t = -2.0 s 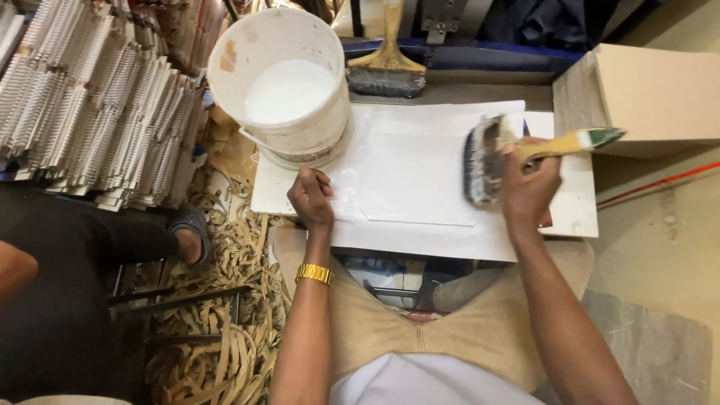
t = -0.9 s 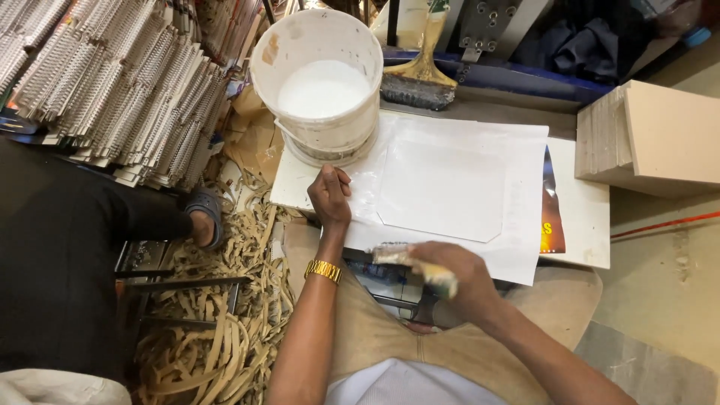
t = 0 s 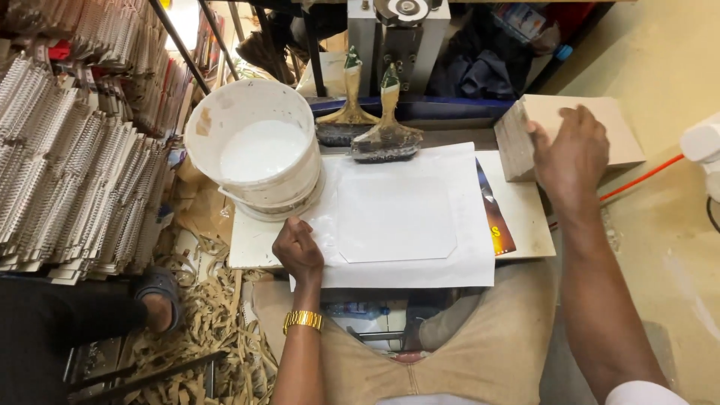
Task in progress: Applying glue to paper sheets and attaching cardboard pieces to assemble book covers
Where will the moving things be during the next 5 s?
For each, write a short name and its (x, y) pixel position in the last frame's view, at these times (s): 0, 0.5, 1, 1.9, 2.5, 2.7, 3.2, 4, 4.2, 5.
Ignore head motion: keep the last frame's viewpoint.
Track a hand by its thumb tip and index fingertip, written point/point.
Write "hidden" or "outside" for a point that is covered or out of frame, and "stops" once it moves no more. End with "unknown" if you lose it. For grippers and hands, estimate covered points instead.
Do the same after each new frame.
tan cardboard piece: (585, 127) (586, 132) (573, 160) (475, 215) (401, 219) stops
left hand: (291, 221)/(311, 231) (286, 224)/(309, 234) (341, 264)/(377, 263) (338, 230)/(335, 218) (342, 235)/(342, 210) stops
right hand: (531, 119)/(564, 112) (546, 145)/(565, 158) (685, 179)/(661, 179) (526, 245)/(545, 222) (449, 227)/(457, 215) (446, 226)/(454, 214) (448, 231)/(450, 212) stops

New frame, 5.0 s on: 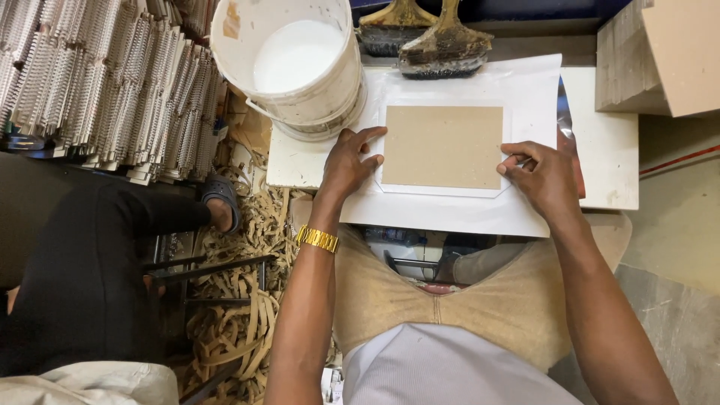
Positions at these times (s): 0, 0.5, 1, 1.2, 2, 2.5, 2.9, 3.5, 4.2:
left hand: (379, 159)/(384, 131) (380, 159)/(384, 131) (380, 158)/(383, 133) (381, 158)/(383, 132) (380, 160)/(384, 133) (381, 161)/(385, 133) (379, 161)/(384, 135) (427, 164)/(425, 127) (410, 159)/(419, 150)
right hand: (503, 170)/(505, 149) (504, 171)/(504, 149) (505, 171)/(503, 150) (504, 171)/(504, 150) (503, 172)/(503, 152) (506, 174)/(503, 152) (505, 173)/(503, 155) (458, 170)/(458, 139) (431, 199)/(431, 177)

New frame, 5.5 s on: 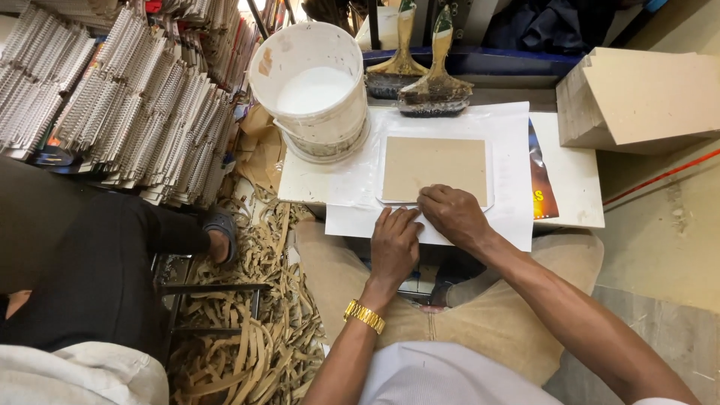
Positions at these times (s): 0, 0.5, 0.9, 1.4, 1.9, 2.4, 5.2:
cover sheet with clipped corners, blue front and white back: (435, 171) (504, 114) (546, 173) (481, 210) (453, 203) (402, 201) outside
left hand: (413, 231)/(423, 226) (414, 218)/(417, 221) (453, 243)/(458, 219) (442, 238)/(444, 230) (409, 236)/(407, 230) (375, 248)/(359, 233) outside
right hand: (421, 205)/(419, 200) (543, 131)/(543, 132) (599, 186)/(596, 175) (551, 216)/(540, 209) (581, 243)/(567, 244) (574, 241)/(561, 241) (596, 224)/(585, 228)

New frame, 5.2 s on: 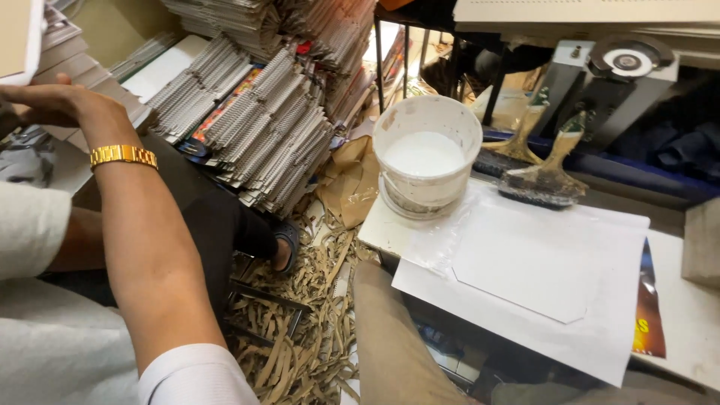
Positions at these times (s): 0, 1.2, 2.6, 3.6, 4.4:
wide glue brush with green-tipped wooden handle: (549, 170) (549, 170) (432, 134) (522, 164) (516, 216)
left hand: (6, 98)/(16, 96) (438, 221)/(450, 235) (443, 224)/(444, 243) (438, 221)/(445, 241) (432, 222)/(445, 241)
right hand: (713, 381)/(695, 380) (606, 233)/(608, 229) (426, 133)/(432, 126) (538, 148)/(537, 149) (503, 217)/(509, 200)

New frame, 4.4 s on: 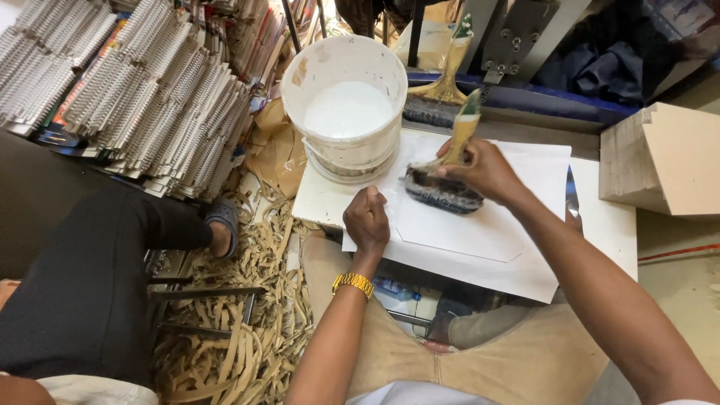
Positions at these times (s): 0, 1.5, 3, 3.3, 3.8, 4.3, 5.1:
wide glue brush with green-tipped wooden handle: (452, 166) (462, 285) (447, 162) (462, 134) (582, 175) (540, 222) (461, 257)
left hand: (368, 189)/(385, 206) (373, 185)/(388, 204) (346, 180)/(368, 197) (350, 180)/(370, 197) (357, 180)/(374, 198) (359, 178)/(376, 197) (351, 179)/(372, 197)
right hand: (439, 170)/(443, 150) (459, 283)/(454, 271) (433, 164)/(442, 148) (445, 134)/(459, 124) (567, 170)/(587, 163) (531, 218)/(549, 213) (450, 263)/(444, 255)

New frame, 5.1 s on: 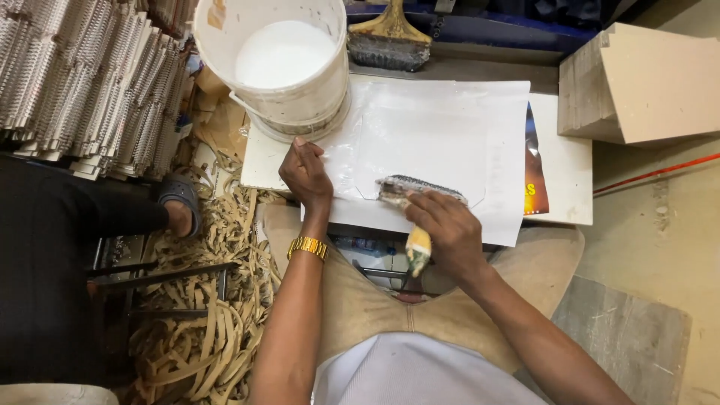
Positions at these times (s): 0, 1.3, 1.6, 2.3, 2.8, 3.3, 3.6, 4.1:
wide glue brush with green-tipped wooden handle: (421, 214) (509, 148) (534, 139) (450, 53) stops
tan cardboard piece: (666, 85) (666, 85) (666, 85) (666, 85) (701, 85) (674, 110) (547, 162) (478, 216)
left hand: (296, 140)/(323, 159) (297, 139)/(323, 158) (302, 139)/(324, 157) (309, 138)/(330, 158) (292, 144)/(319, 156) (278, 160)/(305, 160) (408, 227)/(407, 194) (397, 216)/(393, 211)
right hand: (410, 222)/(403, 214) (501, 141)/(516, 133) (516, 136)/(534, 125) (513, 77)/(539, 44) outside outside (628, 227)/(665, 200) (540, 251)/(555, 228)

